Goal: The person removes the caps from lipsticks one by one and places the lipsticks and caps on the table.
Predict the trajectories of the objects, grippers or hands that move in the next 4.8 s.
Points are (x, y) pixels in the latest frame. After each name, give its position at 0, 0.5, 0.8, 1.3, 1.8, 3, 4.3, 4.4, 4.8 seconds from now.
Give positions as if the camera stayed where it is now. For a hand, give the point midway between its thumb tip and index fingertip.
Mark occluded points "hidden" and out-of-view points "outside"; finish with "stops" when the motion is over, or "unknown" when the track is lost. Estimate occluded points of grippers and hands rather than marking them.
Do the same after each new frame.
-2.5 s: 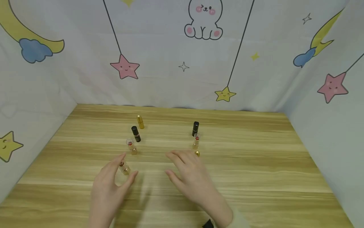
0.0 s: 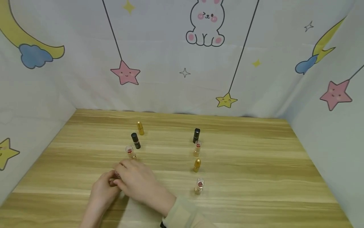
clear lipstick cap: hidden hidden hidden hidden (125, 171) (133, 172) (132, 173) (132, 174) (134, 171)
right hand: (112, 172) (113, 171) (114, 170) (117, 170) (119, 169) (125, 168) (125, 172) (125, 172) (127, 168)

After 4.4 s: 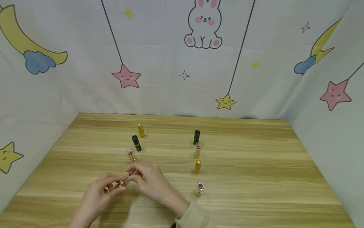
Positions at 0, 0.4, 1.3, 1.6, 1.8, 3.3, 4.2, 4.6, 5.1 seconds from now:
right hand: (125, 173) (127, 170) (127, 169) (127, 168) (128, 166) (130, 164) (131, 166) (130, 168) (130, 170)

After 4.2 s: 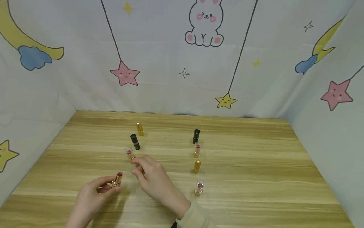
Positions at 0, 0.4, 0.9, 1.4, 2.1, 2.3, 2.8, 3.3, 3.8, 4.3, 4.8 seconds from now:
clear lipstick cap: (134, 169) (134, 171) (133, 174) (133, 177) (133, 178) (133, 179) stops
right hand: (129, 165) (129, 167) (128, 170) (128, 172) (129, 173) (129, 172) (131, 177) (132, 179) stops

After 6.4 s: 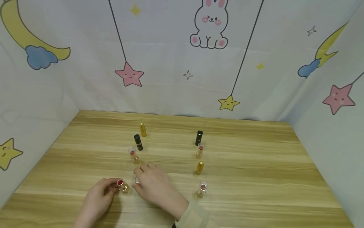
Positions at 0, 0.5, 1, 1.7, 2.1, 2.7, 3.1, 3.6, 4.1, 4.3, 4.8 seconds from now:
gold lipstick tube with red tip: (135, 158) (135, 158) (135, 158) (135, 158) hidden hidden hidden hidden (127, 160) stops
left hand: (117, 183) (114, 176) (113, 173) (118, 168) (121, 164) (124, 162) (127, 159) (128, 159) stops
right hand: (132, 178) (131, 171) (131, 162) (130, 157) (128, 156) (124, 153) (125, 153) (125, 153) (126, 154) stops

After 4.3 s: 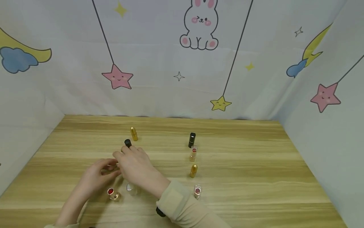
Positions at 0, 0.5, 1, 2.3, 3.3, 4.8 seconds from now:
right hand: (116, 160) (118, 162) (119, 162) (121, 161) (122, 161) (126, 157)

